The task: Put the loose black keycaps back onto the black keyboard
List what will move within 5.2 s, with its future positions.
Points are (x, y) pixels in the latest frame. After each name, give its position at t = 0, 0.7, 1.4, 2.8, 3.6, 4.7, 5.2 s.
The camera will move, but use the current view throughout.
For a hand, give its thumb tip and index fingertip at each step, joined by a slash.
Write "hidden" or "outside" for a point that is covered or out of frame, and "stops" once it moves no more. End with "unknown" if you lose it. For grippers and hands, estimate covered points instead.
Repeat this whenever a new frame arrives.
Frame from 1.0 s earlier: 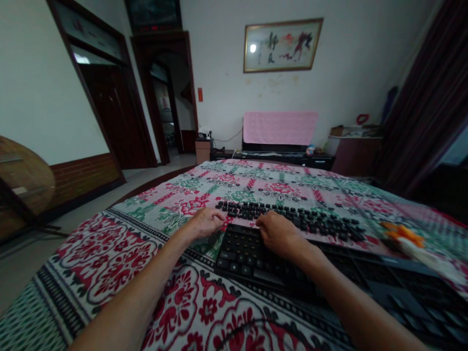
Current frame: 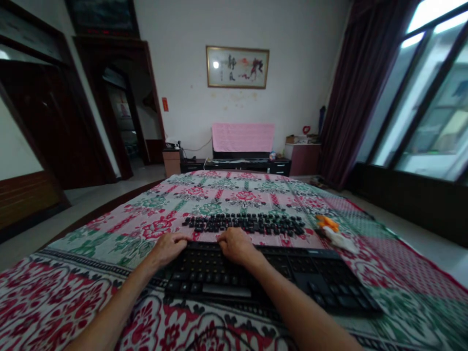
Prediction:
wide black keycap: hidden (199, 230) (199, 230) (192, 232) (185, 246) (178, 264) (181, 260)
left hand: (185, 241)/(192, 241) (184, 242)/(191, 241) (195, 230)/(198, 226) (191, 235)/(191, 236) (186, 244)/(188, 246) (185, 246)/(192, 242) (184, 246)/(193, 242)
right hand: (224, 243)/(218, 245) (224, 241)/(219, 243) (224, 241)/(221, 248) (217, 236)/(213, 233) (196, 256)/(190, 259) (190, 264)/(181, 270) (189, 259)/(186, 263)

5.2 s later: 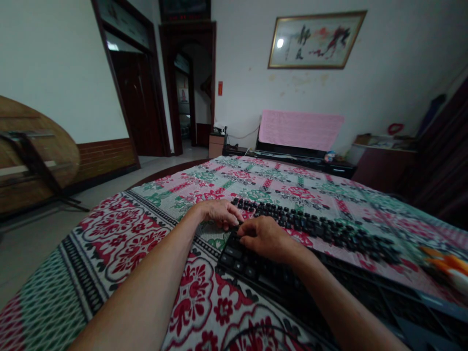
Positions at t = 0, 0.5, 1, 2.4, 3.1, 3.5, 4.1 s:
right hand: (246, 240)/(240, 242) (248, 241)/(237, 233) (251, 241)/(238, 234) (250, 242)/(236, 238) (249, 240)/(238, 239) (247, 238)/(237, 237) (243, 246)/(235, 246)

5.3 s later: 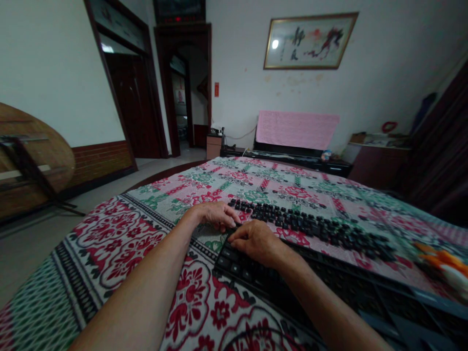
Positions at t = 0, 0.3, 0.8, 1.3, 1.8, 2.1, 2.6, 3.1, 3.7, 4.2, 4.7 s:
small black keycap: hidden hidden (259, 214) (252, 216) (251, 224) (253, 228) (252, 232) (257, 227) (258, 225) (259, 224) (257, 227)
right hand: (237, 244)/(229, 247) (240, 246)/(233, 253) (266, 212)/(258, 211) (255, 214)/(254, 215) (259, 226)/(249, 219) (261, 234)/(250, 227) (261, 235)/(253, 230) (264, 231)/(252, 223) (266, 230)/(250, 225) (264, 230)/(255, 222) (265, 232)/(256, 233)

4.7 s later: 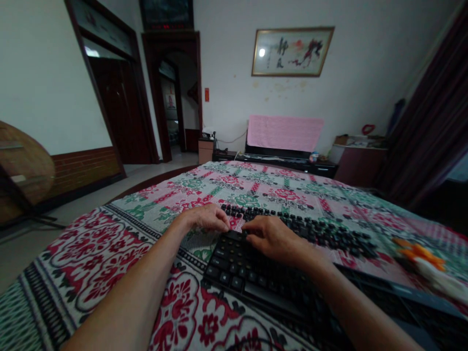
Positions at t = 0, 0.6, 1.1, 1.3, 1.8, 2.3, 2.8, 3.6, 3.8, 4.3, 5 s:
small black keycap: (245, 233) (243, 229) (240, 236) (234, 254) (232, 257) (232, 256) (231, 257) (230, 259) (229, 260) (231, 259) (233, 257)
left hand: (228, 230)/(230, 231) (239, 232)/(238, 236) (236, 234)/(233, 238) (228, 230)/(232, 229) stops
right hand: (253, 238)/(244, 239) (250, 232)/(242, 226) (248, 240)/(246, 244) (240, 256)/(239, 260) (236, 260)/(238, 265) (237, 259)/(237, 264) (234, 254)/(237, 260) (235, 258)/(237, 257) (234, 258)/(238, 258) (234, 258)/(239, 258) (241, 243)/(244, 249)

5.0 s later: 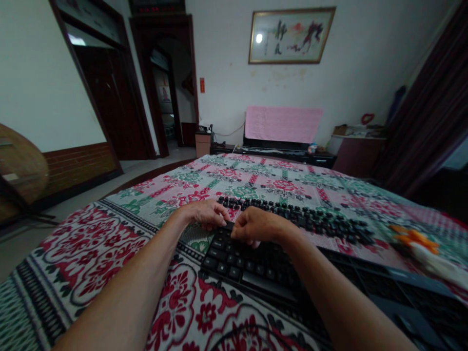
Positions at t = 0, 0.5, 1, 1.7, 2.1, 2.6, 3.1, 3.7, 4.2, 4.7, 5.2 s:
small black keycap: hidden hidden (244, 212) (243, 210) (240, 240) (238, 250) stops
right hand: (238, 234)/(241, 240) (256, 214)/(251, 211) (249, 214)/(245, 210) (248, 211)/(246, 210) (248, 244)/(246, 245) (244, 256)/(243, 253) (243, 256)/(242, 252) (241, 257)/(243, 255) (239, 253)/(243, 254) (240, 253)/(242, 256) (243, 256)/(242, 261)

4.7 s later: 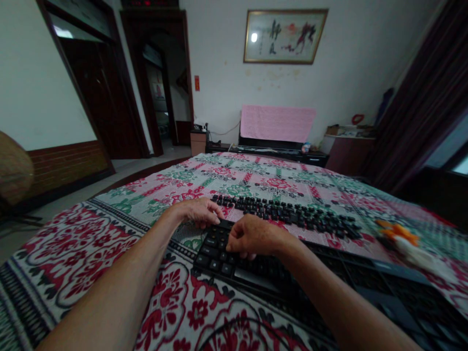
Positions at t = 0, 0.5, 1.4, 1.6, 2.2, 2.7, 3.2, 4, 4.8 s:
small black keycap: (229, 251) (228, 248) (230, 245) (231, 244) (230, 239) (232, 239) (229, 243) (228, 247) (226, 246)
right hand: (233, 249)/(235, 252) (235, 252)/(235, 256) (243, 249)/(224, 247) (242, 249)/(225, 247) (238, 246)/(228, 240) (239, 243)/(236, 244) (235, 247)/(232, 246) (234, 249)/(233, 252) (233, 249)/(231, 251)

